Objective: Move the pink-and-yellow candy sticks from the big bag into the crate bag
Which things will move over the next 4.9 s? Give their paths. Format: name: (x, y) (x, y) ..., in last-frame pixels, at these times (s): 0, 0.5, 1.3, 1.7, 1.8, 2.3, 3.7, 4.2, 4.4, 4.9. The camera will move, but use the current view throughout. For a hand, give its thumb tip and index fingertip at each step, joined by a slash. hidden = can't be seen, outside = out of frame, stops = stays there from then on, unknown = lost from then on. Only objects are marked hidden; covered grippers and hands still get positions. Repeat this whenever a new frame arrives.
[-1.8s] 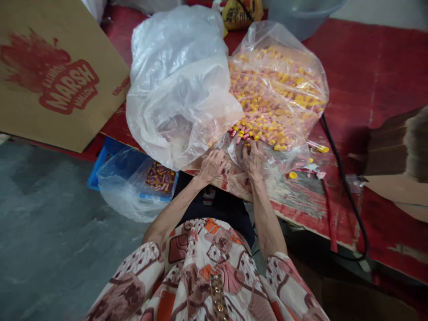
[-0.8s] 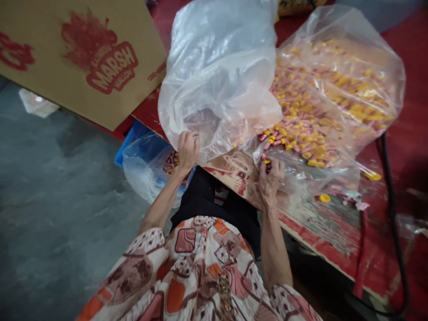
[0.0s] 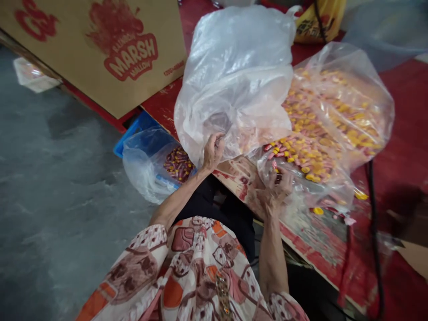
pink-and-yellow candy stick: (276, 170) (260, 172) hidden hidden hidden hidden hidden hidden hidden hidden
left hand: (224, 138)/(224, 137) (252, 159)/(250, 159) (259, 181)/(264, 184) (252, 175)/(262, 170) (251, 180)/(263, 179) (257, 178)/(266, 178) (193, 154)/(195, 147) (222, 135)/(225, 128) (222, 131)/(222, 128) (241, 160)/(240, 157)
right hand: (273, 171)/(270, 170) (262, 173)/(260, 174) (284, 185)/(278, 180) (281, 184)/(275, 178) (282, 184)/(276, 178) (276, 150)/(274, 146) (268, 167)/(268, 171) (272, 167)/(269, 170) (274, 168)/(271, 170) (272, 164)/(268, 170)

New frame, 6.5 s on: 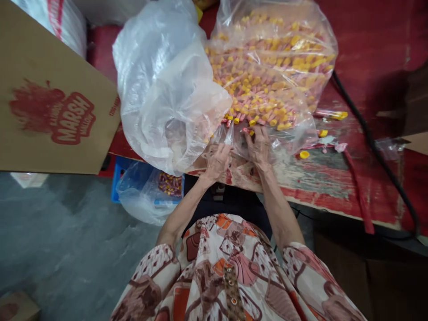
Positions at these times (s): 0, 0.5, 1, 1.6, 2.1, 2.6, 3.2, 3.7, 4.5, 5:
pink-and-yellow candy stick: (247, 131) (249, 132) (249, 131) (232, 146) (234, 146) (234, 145) (233, 145) (237, 144) (225, 147) (237, 148)
pink-and-yellow candy stick: hidden hidden hidden hidden hidden hidden hidden (189, 149) (210, 163) hidden
left hand: (225, 154)/(231, 148) (227, 153)/(232, 149) (229, 151)/(237, 145) (229, 158)/(234, 157) (219, 157)/(222, 155) unknown
right hand: (246, 131)/(246, 130) (246, 132)/(247, 132) (246, 130)/(249, 131) (231, 146)/(232, 147) (232, 146)/(232, 145) (234, 144)/(232, 144) (233, 146)/(233, 145) (234, 146)/(233, 143) (224, 148)/(224, 148) (237, 149)/(236, 147)

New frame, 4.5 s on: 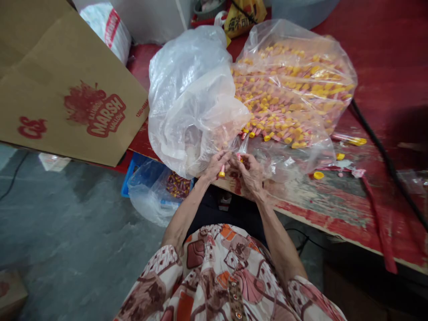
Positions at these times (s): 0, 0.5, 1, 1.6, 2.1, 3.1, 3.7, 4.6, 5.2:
pink-and-yellow candy stick: (238, 157) (250, 160) (258, 159) (250, 163) hidden hidden hidden hidden hidden
left hand: (235, 150)/(230, 155) (230, 156)/(230, 153) (233, 153)/(233, 147) (242, 163)/(245, 161) (260, 167)/(264, 167) (257, 172)/(257, 170) (252, 174)/(254, 175) (252, 175)/(257, 172) (252, 172)/(258, 170)
right hand: (237, 158)/(237, 158) (250, 160)/(249, 159) (255, 161)/(254, 159) (251, 166)/(248, 162) (275, 175)/(277, 165) (273, 174)/(272, 165) (270, 154)/(268, 145) (266, 145)/(269, 138) (265, 153)/(262, 147)

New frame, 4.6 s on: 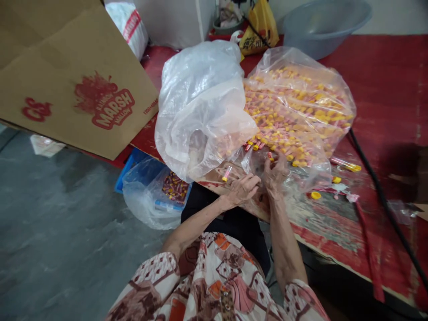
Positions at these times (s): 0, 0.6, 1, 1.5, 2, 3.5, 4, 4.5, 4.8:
pink-and-yellow candy stick: (271, 158) (267, 164) (264, 164) (270, 165) (267, 168) hidden hidden hidden hidden
left hand: (251, 185)/(257, 184) (252, 182)/(257, 181) (253, 184)/(258, 182) (254, 182)/(258, 181) (253, 181)/(257, 179) (207, 149)/(207, 145) unknown
right hand: (268, 158)/(270, 152) (265, 165)/(264, 160) (265, 164)/(263, 165) (266, 164)/(266, 160) (266, 166)/(265, 165) unknown

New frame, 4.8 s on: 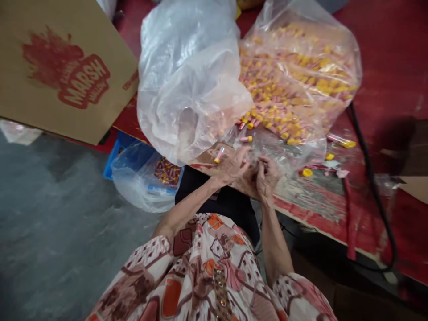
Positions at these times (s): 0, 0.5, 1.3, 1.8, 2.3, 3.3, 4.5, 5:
pink-and-yellow candy stick: hidden hidden hidden (259, 134) (260, 147) (256, 148) (264, 146) (260, 150)
left hand: (244, 162)/(252, 152) (245, 169)/(257, 158) (246, 167)/(253, 158) (245, 167)/(252, 164) (244, 168)/(250, 165) (223, 152)/(222, 147) (233, 151)/(234, 142) (233, 158)/(240, 156)
right hand: (261, 160)/(257, 158) (263, 159)/(261, 155) (263, 140)/(262, 128) (259, 137)/(258, 130) (258, 145)/(257, 149) (256, 146)/(255, 147) (265, 146)/(264, 148) (261, 144)/(260, 148)

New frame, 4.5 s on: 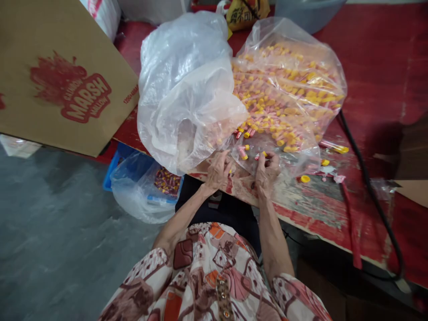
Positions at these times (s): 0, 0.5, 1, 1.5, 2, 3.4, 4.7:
pink-and-yellow candy stick: (261, 155) (257, 158) (258, 157) (256, 158) (256, 157) (246, 161) (252, 161)
pink-and-yellow candy stick: (243, 154) (243, 154) (243, 154) (239, 154) hidden (230, 166) hidden
left hand: (232, 160)/(232, 151) (232, 167)/(239, 164) (171, 175)/(174, 172) (234, 155)/(236, 152) (237, 161)/(237, 162) (234, 166)/(233, 166) (238, 147)/(240, 143)
right hand: (262, 155)/(262, 156) (258, 153)/(257, 157) (258, 154)/(257, 156) (258, 154)/(257, 156) (257, 154)/(257, 157) (243, 163)/(245, 163) (248, 159)/(247, 161)

